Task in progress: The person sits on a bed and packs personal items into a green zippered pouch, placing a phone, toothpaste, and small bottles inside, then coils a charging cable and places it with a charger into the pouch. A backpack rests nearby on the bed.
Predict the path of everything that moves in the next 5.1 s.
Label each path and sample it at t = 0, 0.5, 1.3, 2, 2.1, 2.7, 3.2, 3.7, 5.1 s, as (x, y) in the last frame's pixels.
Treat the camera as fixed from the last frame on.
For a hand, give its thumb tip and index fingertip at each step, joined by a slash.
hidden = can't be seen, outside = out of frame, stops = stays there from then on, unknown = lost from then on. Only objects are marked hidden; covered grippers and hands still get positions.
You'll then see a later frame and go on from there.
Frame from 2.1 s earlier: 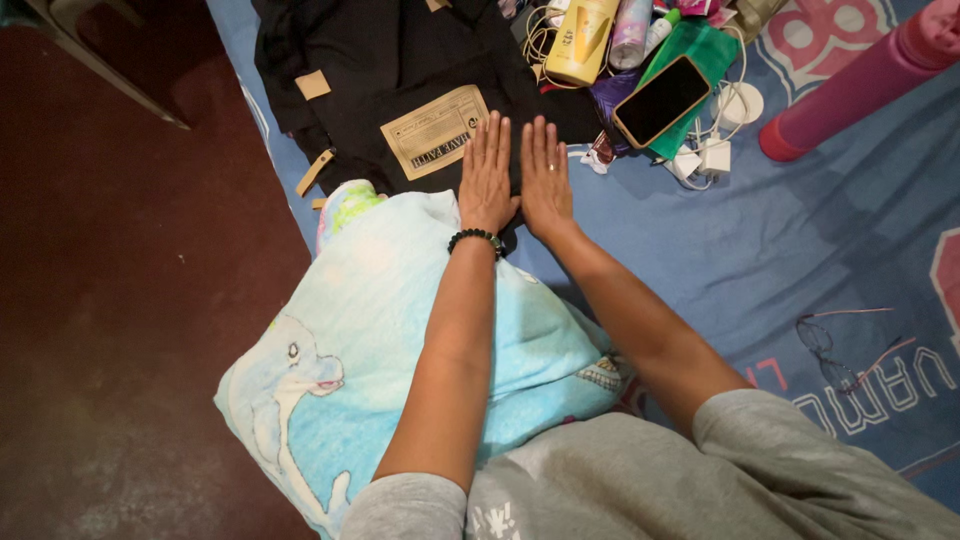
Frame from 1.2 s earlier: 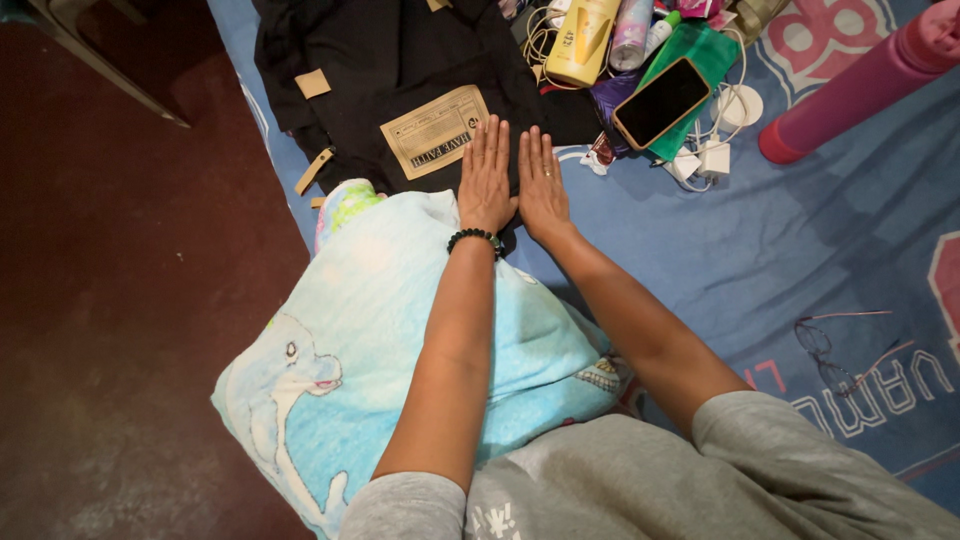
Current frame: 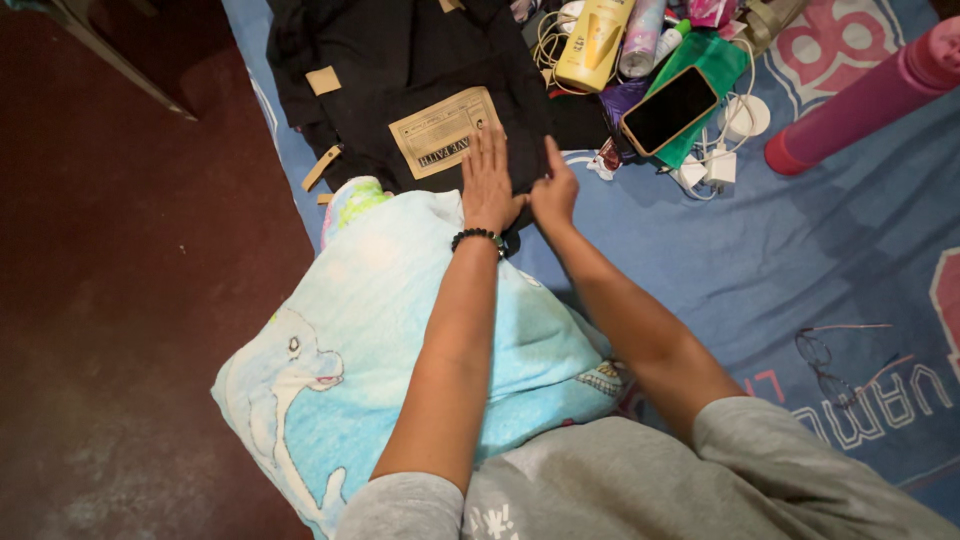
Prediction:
black backpack with tan patch: (417, 84) (421, 88) (455, 65) (459, 5) (454, 6) (395, 8) stops
yellow Vaseline lotion bottle: (595, 37) (595, 37) (595, 37) (595, 37) (595, 37) (595, 37) outside (530, 54) (454, 66)
pastel mist bottle with gold cap: (643, 35) (643, 35) (643, 35) (643, 35) (643, 35) (643, 35) (643, 35) (643, 35) (490, 102)
left hand: (529, 198)/(495, 123) (530, 187)/(464, 121) (490, 167)/(446, 145) outside outside (452, 100)/(446, 91) (519, 127)/(515, 119) (514, 109)/(500, 83) (468, 96)/(415, 87)
right hand: (545, 180)/(552, 137) (522, 138)/(527, 139) (577, 56)/(583, 10) (572, 130)/(568, 121) (574, 149)/(571, 140) (558, 153)/(558, 144) (587, 59)/(630, 30) (519, 160)/(514, 126) (485, 159)/(503, 115)

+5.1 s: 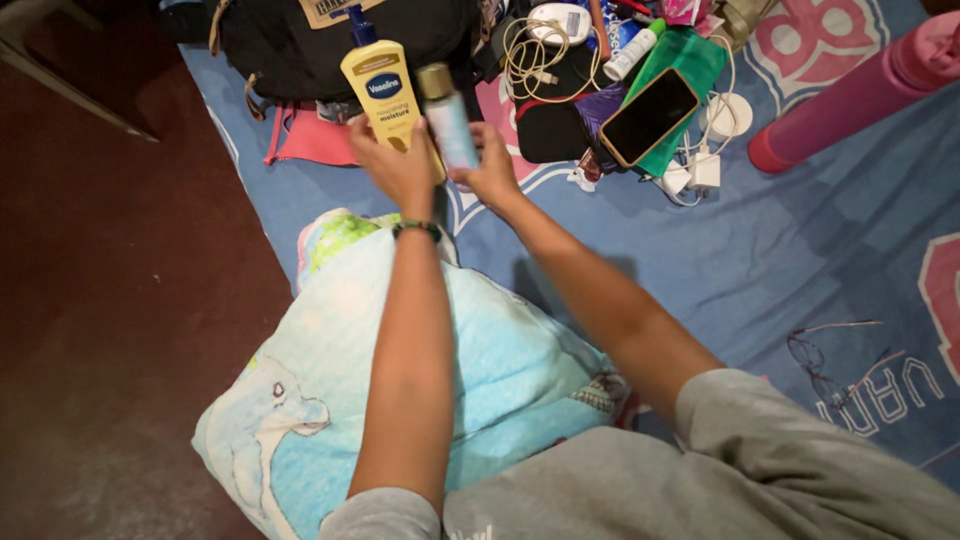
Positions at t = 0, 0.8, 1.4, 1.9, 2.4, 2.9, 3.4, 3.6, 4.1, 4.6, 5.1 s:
yellow Vaseline lotion bottle: (390, 105) (556, 146) (662, 155) (744, 173) (769, 220) (832, 234) (804, 218) stops
pastel mist bottle with gold cap: (449, 123) (599, 158) (688, 175) (772, 207) (773, 192) (774, 178) stops
small white bottle with green cap: (634, 50) (634, 50) (634, 50) (634, 50) (634, 50) (634, 50) (634, 50) (634, 50) (634, 50) (639, 32) (656, 192)
left hand: (426, 119)/(370, 115) (539, 171)/(537, 146) (611, 188)/(609, 150) (684, 201)/(686, 160) (699, 228)/(726, 193) (557, 140)/(561, 121) (534, 156)/(535, 143) (529, 155)/(529, 142) (536, 162)/(535, 146) stops
right hand: (453, 178)/(466, 132) (582, 180)/(585, 140) (652, 181)/(692, 155) (726, 215)/(803, 207) (684, 234)/(732, 222) (752, 231)/(817, 248) (729, 226)/(799, 230) (700, 242)/(747, 256) (611, 75)/(624, 49) (598, 75)/(612, 56) (642, 206)/(664, 195)

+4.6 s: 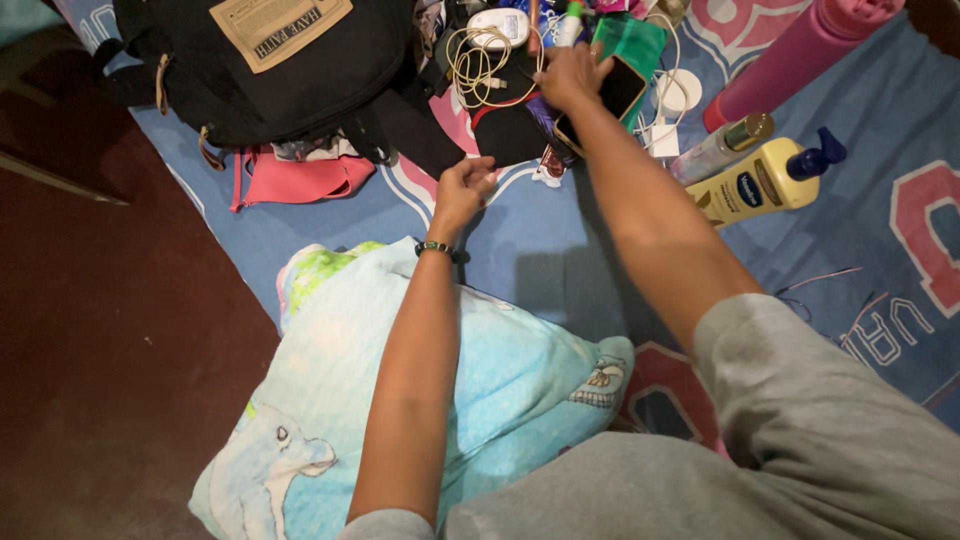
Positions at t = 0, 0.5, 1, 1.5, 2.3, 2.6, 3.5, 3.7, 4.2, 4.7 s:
small white bottle with green cap: (570, 25) (613, 182) (654, 210) hidden hidden hidden (650, 207) (650, 207) (634, 183) (664, 188)
blue Nivea lip balm: hidden hidden hidden hidden hidden (544, 15) (556, 152) (602, 175) (616, 199) (616, 199)
slim coral lipstick tube: (534, 25) (534, 25) (534, 25) hidden hidden hidden (515, 139) (513, 143) (528, 158) (527, 157)
left hand: (491, 177)/(491, 162) (495, 172)/(493, 157) (486, 178)/(481, 155) (474, 200)/(478, 159) (493, 216)/(475, 158) (496, 215)/(476, 160) (522, 177)/(510, 146) (524, 179)/(515, 156) (536, 194)/(530, 168) (535, 193)/(528, 167)
right hand: (538, 74)/(549, 53) (603, 196)/(623, 183) (606, 184)/(618, 154) (503, 31)/outside (519, 44)/(533, 30) (548, 50)/(546, 37) (546, 157)/(552, 146) (590, 185)/(602, 167) (646, 207)/(652, 178) (642, 205)/(680, 191)

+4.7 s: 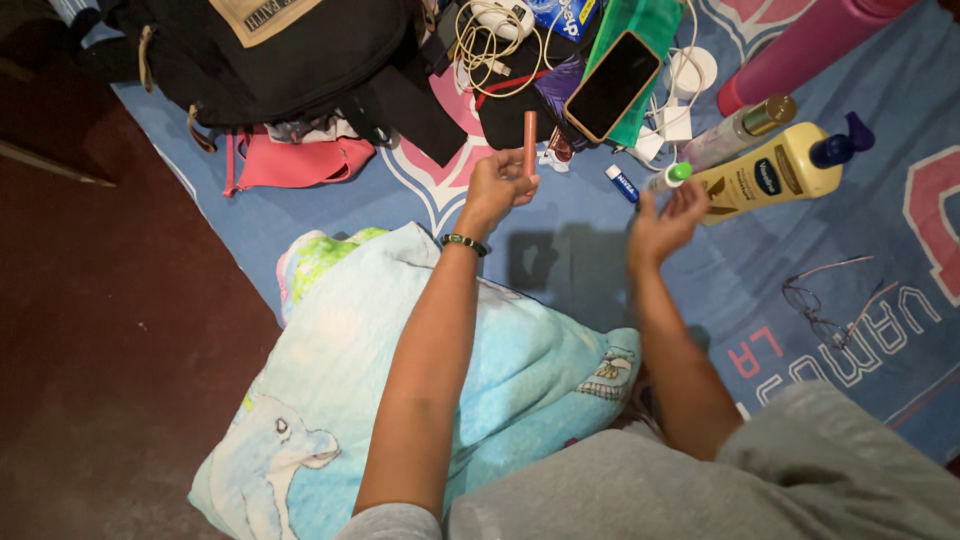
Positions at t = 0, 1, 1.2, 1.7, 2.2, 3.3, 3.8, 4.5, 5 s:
slim coral lipstick tube: (530, 144) (534, 154) (533, 153) (536, 157) (571, 181) (625, 208) stops
black smartphone in tan case: (612, 85) (612, 85) (612, 85) (612, 85) (612, 85) (612, 85) (580, 91) (471, 181) (472, 160)
green Grab zippered pouch: (642, 29) (642, 29) (642, 29) (642, 29) (642, 29) (642, 29) (642, 29) (642, 29) (617, 48)
left hand: (537, 181)/(530, 154) (538, 186)/(531, 161) (537, 186)/(531, 162) (539, 190)/(534, 168) (555, 211)/(556, 184) (525, 175)/(522, 155) (490, 148)/(491, 137) (421, 124)/(424, 119) (438, 118)/(464, 115)
right hand: (646, 195)/(685, 181) (657, 175)/(698, 152) (658, 179)/(697, 166) (611, 207)/(621, 189) (572, 191)/(591, 166) (613, 146)/(613, 146) (583, 142)/(582, 135) (519, 192)/(516, 177) (624, 117)/(613, 87)

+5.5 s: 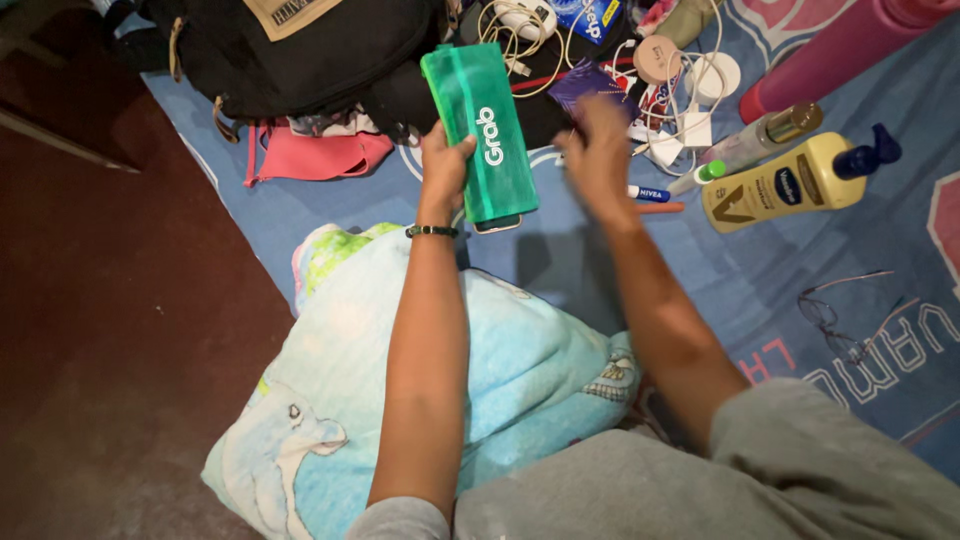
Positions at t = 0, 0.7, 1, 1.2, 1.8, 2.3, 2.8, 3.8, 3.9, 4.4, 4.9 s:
green Grab zippered pouch: (482, 133) (484, 125) (444, 146) (423, 183) (417, 190) stops
purple patterned packet: (585, 90) (495, 127) (458, 160) (426, 186) (430, 198) stops
red and white Bingo snack pack: (619, 83) (619, 83) (619, 83) (619, 83) (619, 83) (615, 111) (562, 144) (543, 165) (539, 165) (534, 166) (609, 159)
red and white Bingo snack pack: (653, 108) (653, 108) (653, 108) (653, 108) (653, 108) (653, 108) (653, 108) (578, 145) (563, 161) (547, 219) (633, 136)
left hand: (474, 138)/(470, 114) (483, 131)/(482, 117) (427, 109)/(398, 95) (369, 112)/(314, 108) (482, 135)/(437, 84) (545, 210)/(539, 154) (526, 176)/(518, 149) (533, 182)/(530, 161) (530, 176)/(532, 163) (540, 173)/(529, 158) (515, 150)/(531, 144)
right hand: (550, 149)/(571, 110) (515, 136)/(530, 118) (472, 170)/(475, 125) (432, 190)/(427, 148) (450, 169)/(454, 161) (577, 140)/(613, 123) (565, 166)/(567, 147) (572, 182)/(572, 171) (551, 208)/(546, 202) (547, 189)/(556, 168) (586, 176)/(601, 158)

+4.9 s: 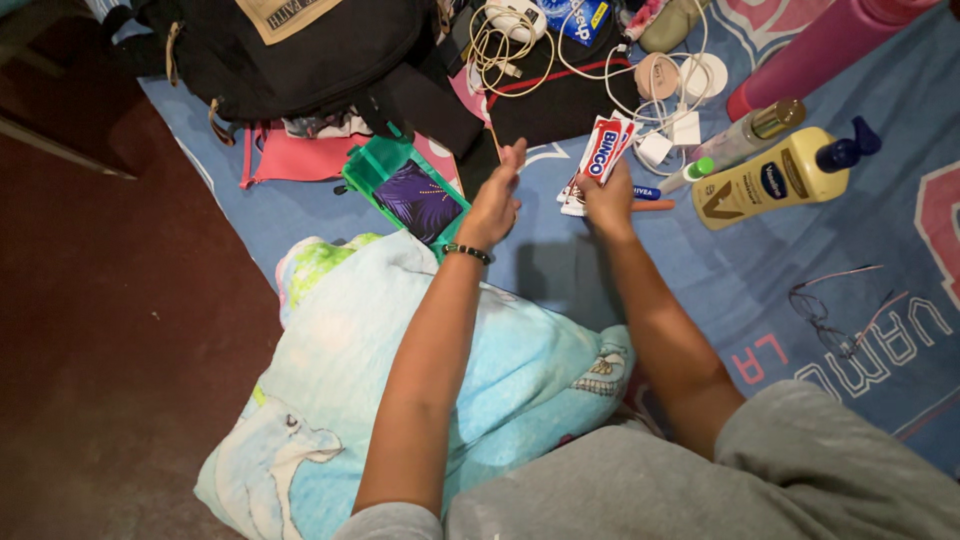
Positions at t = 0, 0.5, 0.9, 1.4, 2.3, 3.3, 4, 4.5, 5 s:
small white bottle with green cap: (687, 174) (687, 174) (687, 174) (687, 174) (687, 174) (687, 174) (683, 180) (669, 184) hidden
red and white Bingo snack pack: (622, 137) (610, 161) stops
round beige powder compact: (657, 75) (651, 56) (648, 48) (676, 57) (715, 70) stops
small pink cosmetic box: (645, 17) (645, 17) (645, 17) (645, 17) (651, 13) (671, 153) (659, 168) (637, 193) (637, 193)
left hand: (505, 151)/(522, 145) (498, 149)/(518, 143) (498, 145)/(519, 140) (498, 146)/(521, 141) (493, 145)/(520, 141) (487, 138)/(526, 137) stops
right hand: (578, 176)/(592, 159) (639, 71)/(640, 47) (655, 57)/(675, 20) outside (669, 11)/outside (662, 161)/(674, 162) (677, 187)/(705, 155) (685, 205)/(689, 189) (643, 56)/(634, 31)

